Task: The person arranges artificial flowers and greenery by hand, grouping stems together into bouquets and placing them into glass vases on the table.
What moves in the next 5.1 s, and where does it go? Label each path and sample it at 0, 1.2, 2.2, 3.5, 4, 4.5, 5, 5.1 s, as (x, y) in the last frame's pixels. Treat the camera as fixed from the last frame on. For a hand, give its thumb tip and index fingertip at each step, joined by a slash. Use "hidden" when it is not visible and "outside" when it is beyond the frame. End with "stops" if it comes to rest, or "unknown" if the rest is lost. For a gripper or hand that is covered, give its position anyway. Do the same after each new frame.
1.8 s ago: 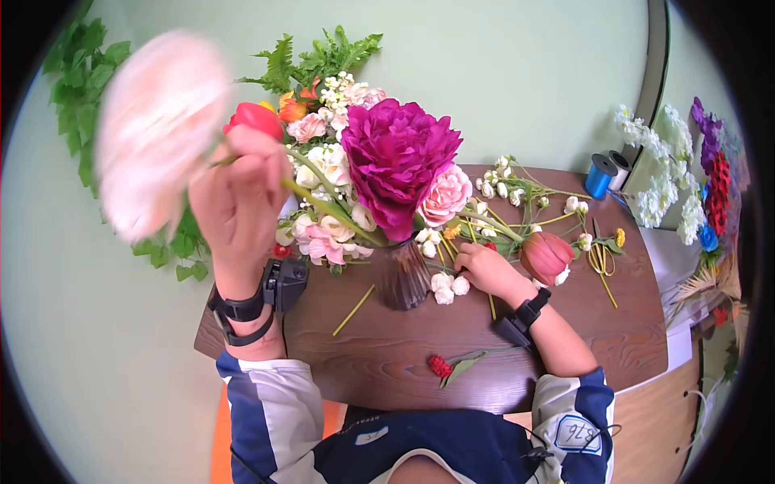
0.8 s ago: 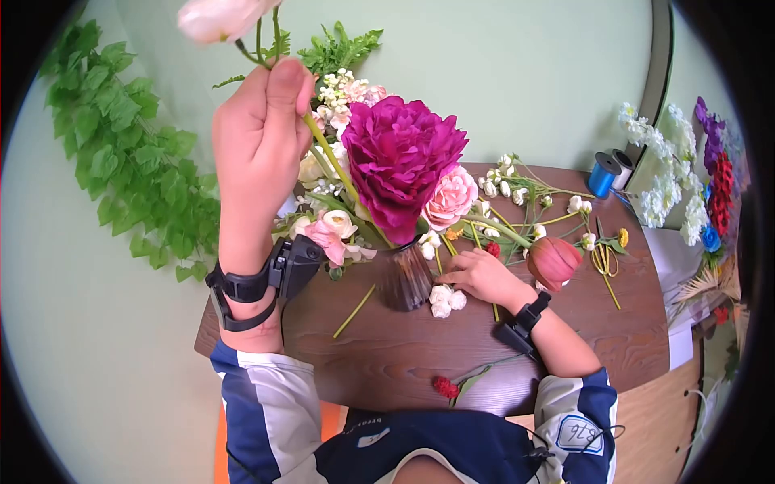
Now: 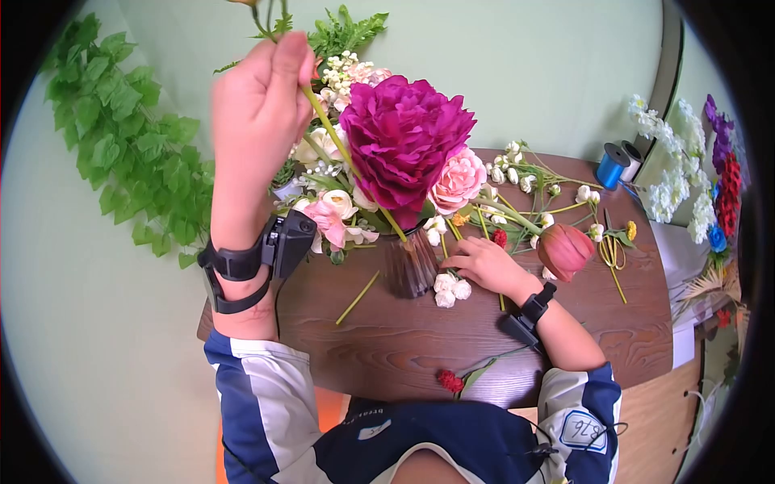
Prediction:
pale pink ranunculus sprig: (291, 67) (448, 245) (410, 224) (393, 242) stops
pale pink ranunculus sprig: (449, 283) (449, 283) (449, 283) (449, 283) (463, 281) (421, 247) (383, 343) (369, 345)
small red flower on thin leafy stem: hidden hidden hidden (366, 299) (292, 284) (355, 288) stops
left hand: (291, 34)/(307, 81) (409, 255)/(438, 214) (411, 260)/(422, 234) (377, 300)/(378, 315) (306, 254)/(309, 262) (340, 258)/(338, 256) (445, 343)/(459, 303) (438, 338)/(446, 324)
right hand: (462, 275)/(447, 265) (460, 264)/(450, 259) (462, 269)/(455, 260) (495, 273)/(480, 263) (485, 274)/(479, 271) (515, 268)/(508, 259) (438, 349)/(423, 343) (440, 341)/(422, 338)

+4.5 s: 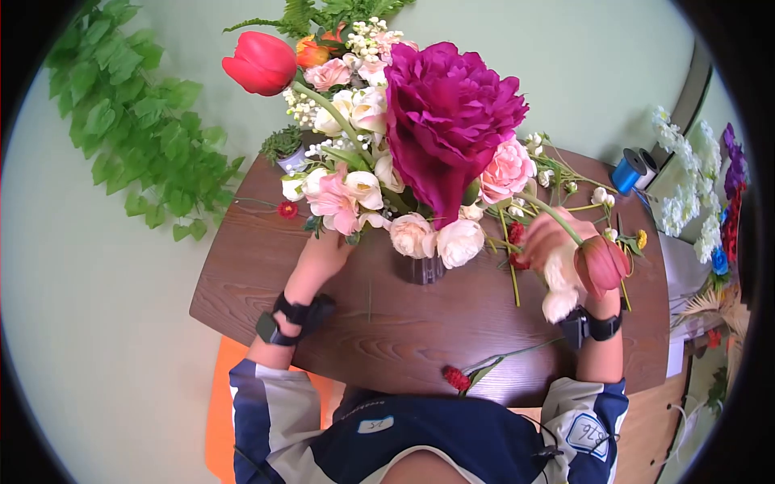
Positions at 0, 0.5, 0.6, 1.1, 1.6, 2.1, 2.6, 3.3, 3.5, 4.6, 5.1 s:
pale pink ranunculus sprig: (558, 278) (440, 366) (417, 367) (391, 291) (279, 337) (192, 351) (145, 311) (383, 13) (414, 15) (398, 236) (398, 221)
pale pink ranunculus sprig: hidden hidden hidden hidden (543, 298) (493, 297) (493, 286) (493, 285) (492, 287) (486, 288) (493, 286)
left hand: (348, 238)/(345, 236) (463, 341)/(482, 300) (455, 335)/(463, 320) (432, 296)/(446, 296) (371, 294)/(391, 286) (284, 291)/(281, 284) (251, 240)/(249, 245) (402, 69)/(413, 79) (414, 76)/(421, 82) (370, 232)/(397, 211) (373, 252)/(387, 220)
right hand: (546, 270)/(538, 260) (461, 350)/(446, 344) (463, 341)/(446, 338) (484, 188)/(476, 179) (509, 251)/(508, 229) (468, 263)/(474, 254) (471, 246)/(460, 244) (461, 266)/(459, 245) (462, 262)/(458, 244) (462, 266)/(465, 247) (472, 245)/(475, 233)

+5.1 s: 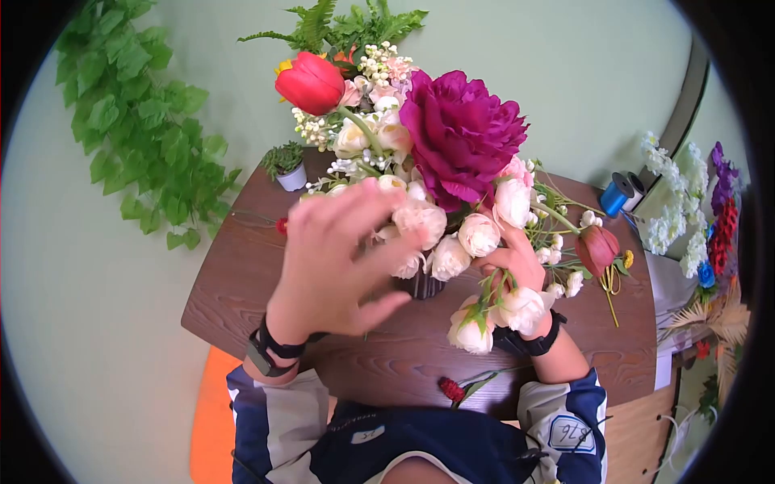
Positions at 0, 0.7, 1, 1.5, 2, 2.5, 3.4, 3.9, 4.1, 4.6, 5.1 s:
pale pink ranunculus sprig: (494, 219) (494, 219) (494, 219) (495, 222) (474, 204) (472, 175) (470, 168) (465, 163) (462, 164) (468, 168) (460, 170)
pale pink ranunculus sprig: (421, 242) (431, 232) (398, 192) stops
pale pink ranunculus sprig: (494, 302) (519, 310) (536, 320) (616, 327) (643, 334) (666, 322) (552, 87) (588, 182) (561, 169) (523, 239) (520, 238)
left hand: (388, 270)/(405, 240) (414, 281)/(414, 268) (442, 306)/(453, 298) (448, 301)/(468, 270) (405, 274)/(461, 236) (418, 256)/(471, 201) (421, 254)/(475, 197) (420, 252)/(466, 193) (419, 255)/(455, 197) (423, 258)/(455, 199) (429, 259)/(452, 198)
right hand: (475, 265)/(478, 254) (490, 271)/(493, 258) (520, 283)/(507, 265) (589, 327)/(541, 280) (580, 281)/(586, 283) (612, 266)/(601, 275) (510, 125)/(493, 111) (494, 184)/(490, 165) (474, 192)/(477, 176) (478, 231)/(486, 206) (454, 230)/(458, 206)

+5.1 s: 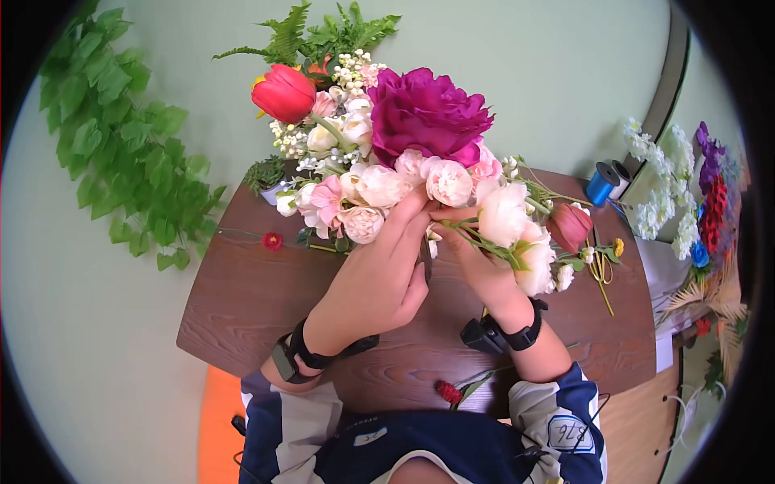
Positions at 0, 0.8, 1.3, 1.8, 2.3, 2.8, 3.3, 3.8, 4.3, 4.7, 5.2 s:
pale pink ranunculus sprig: (434, 177) (432, 176) (420, 187) hidden hidden hidden hidden hidden hidden hidden hidden
pale pink ranunculus sprig: (503, 238) (457, 227) (444, 242) (431, 244) (419, 251) (415, 248) (428, 236) (427, 244) (428, 246) (428, 246) (446, 225)
left hand: (411, 267)/(429, 205) (430, 283)/(426, 196) (428, 279)/(424, 215) (389, 237)/(398, 197) (413, 292)/(386, 263) (404, 279)/(381, 272) (383, 262)/(375, 251) (422, 286)/(383, 300) (409, 334)/(392, 306) (408, 339)/(394, 310) (429, 258)/(434, 221)
right hand: (434, 236)/(437, 211) (426, 235)/(445, 200) (440, 250)/(429, 229) (443, 265)/(442, 271) (444, 262)/(452, 247) (430, 263)/(408, 242) (468, 247)/(481, 253) (451, 274)/(464, 268) (445, 258)/(450, 250) (403, 257)/(404, 219) (391, 252)/(392, 218)

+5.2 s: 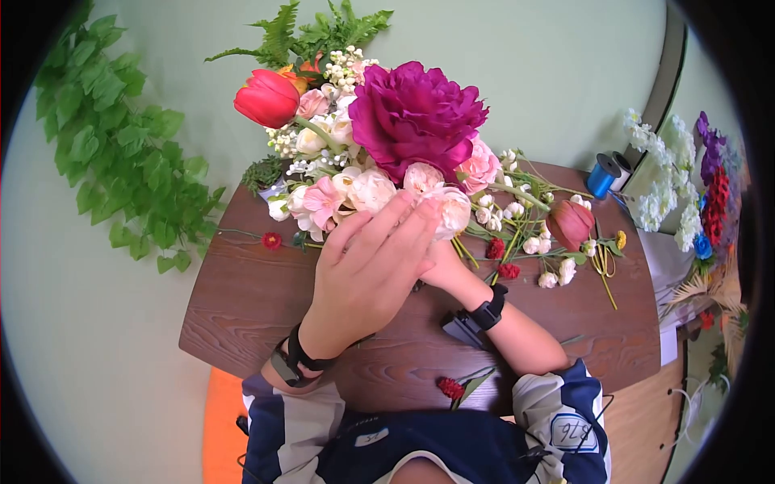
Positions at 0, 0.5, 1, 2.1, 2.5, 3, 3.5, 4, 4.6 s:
pale pink ranunculus sprig: (442, 220) (451, 215) (432, 238) hidden hidden hidden hidden hidden hidden
dark ribbed glass vase with magenta peony bouquet: (412, 266) (410, 268) (409, 267) (399, 279) (403, 279) (401, 283) (404, 269) (410, 270) (415, 278)
dusty pink tulip: (569, 223) (569, 223) (572, 224) hidden hidden hidden (529, 125) (547, 140) hidden
left hand: (423, 255)/(427, 217) (426, 256)/(438, 221) (407, 359)/(413, 291) (342, 236)/(326, 185) (253, 275)/(272, 212) (297, 211)/(298, 189) (423, 281)/(379, 183) (347, 264)/(335, 231) (305, 237)/(291, 205)
right hand: (387, 249)/(387, 215) (391, 246)/(391, 225) (385, 260)/(385, 213) (427, 261)/(416, 231) (437, 257)/(425, 228) (427, 263)/(414, 234) (395, 244)/(398, 201) (389, 237)/(383, 212) (453, 269)/(444, 233)

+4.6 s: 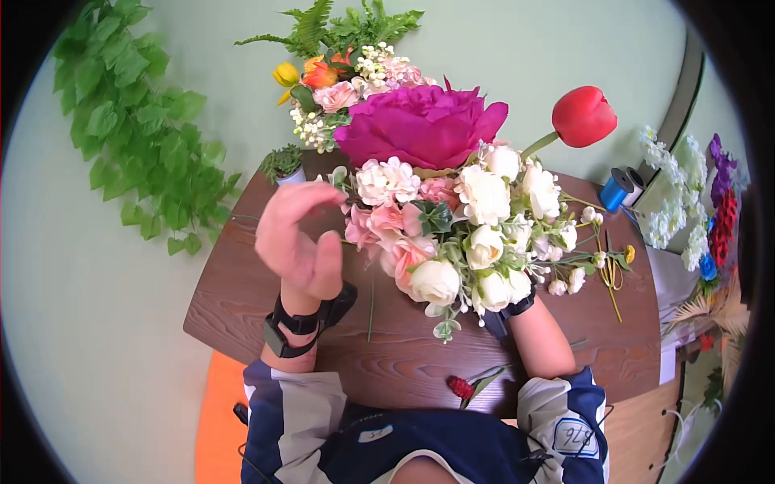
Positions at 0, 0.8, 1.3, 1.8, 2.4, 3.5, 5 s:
dark ribbed glass vase with magenta peony bouquet: (436, 272) (435, 275) (440, 276) (437, 269) (435, 270) (430, 271) (385, 282)
dusty pink tulip: hidden hidden (287, 188) (276, 175) (281, 174) (353, 142) (354, 176)
left hand: (337, 222)/(325, 189) (383, 227)/(383, 212) (387, 278)/(394, 186) (287, 251)/(323, 169) (327, 197)/(338, 170) (391, 161)/(383, 150) (380, 198)/(371, 167)
right hand: (469, 269)/(462, 233) (498, 252)/(479, 229) (492, 236)/(468, 221) (475, 230)/(457, 217) (449, 242)/(443, 224) (440, 234)/(429, 217) (400, 264)/(398, 229)

